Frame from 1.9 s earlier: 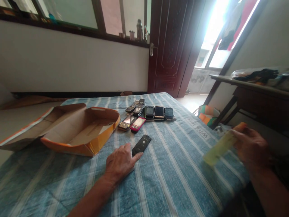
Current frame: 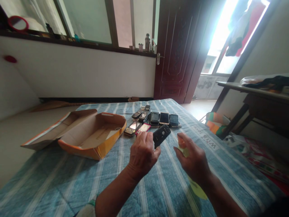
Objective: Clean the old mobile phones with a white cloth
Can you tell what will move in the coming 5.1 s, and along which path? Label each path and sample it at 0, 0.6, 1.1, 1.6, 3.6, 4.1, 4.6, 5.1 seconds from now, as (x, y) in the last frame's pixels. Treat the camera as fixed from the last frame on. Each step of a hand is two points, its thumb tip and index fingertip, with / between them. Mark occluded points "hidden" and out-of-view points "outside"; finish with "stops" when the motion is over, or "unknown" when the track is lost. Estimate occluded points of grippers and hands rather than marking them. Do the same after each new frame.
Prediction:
black mobile phone: (160, 136) (160, 137) (157, 138) (153, 153) (152, 152) (152, 152) (152, 152) (151, 154)
white cloth: hidden hidden hidden hidden (159, 169) (160, 174) (162, 175) (160, 153)
yellow spray bottle: (193, 172) (196, 172) (206, 159) hidden (247, 160) (238, 164) (226, 168) (226, 168)
left hand: (155, 144)/(153, 139) (155, 145)/(154, 139) (152, 146)/(150, 140) (148, 161)/(146, 155) (156, 169)/(159, 158) (157, 172)/(160, 165) (159, 172)/(161, 168) (151, 163)/(152, 154)
right hand: (178, 147)/(178, 135) (182, 146)/(181, 134) (202, 137)/(214, 126) unknown

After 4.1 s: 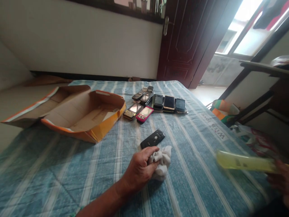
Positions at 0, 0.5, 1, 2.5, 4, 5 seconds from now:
black mobile phone: (153, 139) (153, 139) (151, 141) (150, 144) (145, 137) (141, 139)
white cloth: (161, 162) (162, 164) (162, 141) (159, 137) (164, 133) (150, 127)
yellow spray bottle: (245, 155) (227, 158) stops
left hand: (157, 161)/(160, 152) (160, 161)/(161, 156) (151, 151)/(152, 141) (147, 151)/(145, 147) (143, 143)/(140, 137) (139, 133)/(140, 137)

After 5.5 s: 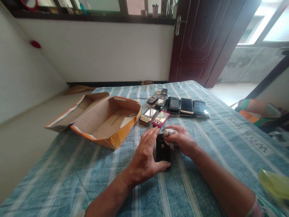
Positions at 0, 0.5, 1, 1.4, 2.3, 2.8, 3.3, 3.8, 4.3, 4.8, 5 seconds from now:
black mobile phone: (163, 151) (162, 153) (161, 153) (160, 156) (161, 154) (159, 154) (161, 151) (160, 149) stops
white cloth: (170, 136) (168, 134) (166, 135) (160, 146) (166, 148) (166, 158) (179, 144) (179, 146) stops
left hand: (166, 162)/(159, 130) (161, 169)/(162, 133) (164, 166)/(159, 131) (163, 166)/(157, 131) (163, 168)/(157, 133) (165, 170)/(156, 134) (162, 165)/(157, 132) (162, 160)/(157, 130) stops
right hand: (164, 139)/(163, 132) (166, 135)/(165, 130) (169, 138)/(163, 131) (166, 150)/(152, 144) (171, 154)/(161, 145) (171, 163)/(160, 157) (180, 138)/(177, 135) (178, 140)/(176, 136) (177, 141)/(175, 138) stops

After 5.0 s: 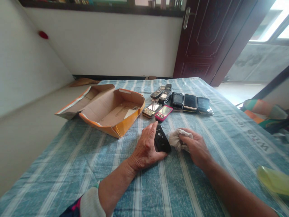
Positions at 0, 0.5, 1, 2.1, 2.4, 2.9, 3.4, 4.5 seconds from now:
white cloth: (179, 139) (178, 141) (177, 141) (179, 139) (178, 134) (178, 138) (178, 159) (169, 155)
left hand: (164, 152)/(158, 121) (164, 152)/(158, 121) (164, 152)/(157, 121) (166, 155)/(158, 124) (166, 155)/(160, 128) (167, 155)/(162, 134) (167, 155)/(161, 133) (156, 131)/(154, 122)
right hand: (177, 134)/(176, 132) (176, 135)/(175, 133) (176, 135)/(174, 133) (178, 133)/(177, 130) (179, 132)/(178, 126) (179, 134)/(178, 129) (174, 154)/(173, 156) (169, 152)/(164, 149)

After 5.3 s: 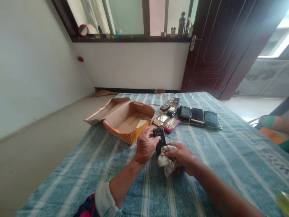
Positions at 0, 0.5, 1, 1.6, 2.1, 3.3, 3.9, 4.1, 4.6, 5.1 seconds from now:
black mobile phone: (160, 140) (158, 139) (157, 136) (156, 134) (157, 134) (157, 134) (156, 134) (156, 134) (158, 134) (159, 135)
white cloth: (168, 160) (168, 161) (163, 156) (165, 154) (165, 154) (167, 154) (166, 154) (167, 154) (168, 154) (171, 154)
left hand: (157, 137)/(158, 128) (156, 134)/(156, 125) (155, 131)/(152, 123) (158, 132)/(153, 120) (158, 131)/(154, 121) (157, 127)/(153, 121) (160, 131)/(154, 124) (159, 131)/(154, 124) (163, 131)/(156, 121) (161, 133)/(160, 122)
right hand: (165, 155)/(162, 148) (166, 155)/(161, 148) (163, 153)/(161, 142) (163, 150)/(161, 140) (164, 150)/(161, 141) (165, 150)/(162, 140) (165, 150)/(162, 140) (165, 150)/(162, 140) (167, 150)/(164, 140) (170, 150)/(165, 140)

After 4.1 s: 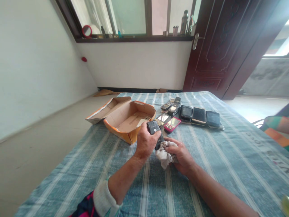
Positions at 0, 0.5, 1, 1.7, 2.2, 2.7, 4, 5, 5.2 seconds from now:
black mobile phone: (155, 133) (158, 133) (159, 135) (159, 135) (158, 134) (153, 130) (161, 137) (157, 132) (157, 131)
white cloth: (166, 154) (168, 154) (170, 154) (172, 156) (170, 154) (167, 152) (170, 141) stops
left hand: (159, 131)/(154, 124) (162, 131)/(155, 120) (161, 132)/(159, 122) (156, 139)/(160, 121) (156, 138)/(157, 121) (155, 135)/(151, 119) (164, 146)/(164, 131) (162, 139)/(158, 122) (162, 138)/(157, 120)
right hand: (164, 150)/(162, 140) (167, 150)/(164, 140) (169, 150)/(165, 140) (170, 151)/(165, 143) (169, 149)/(164, 138) (167, 148)/(164, 135) (168, 143)/(167, 137) (172, 139)/(170, 135) (171, 140)/(169, 135)

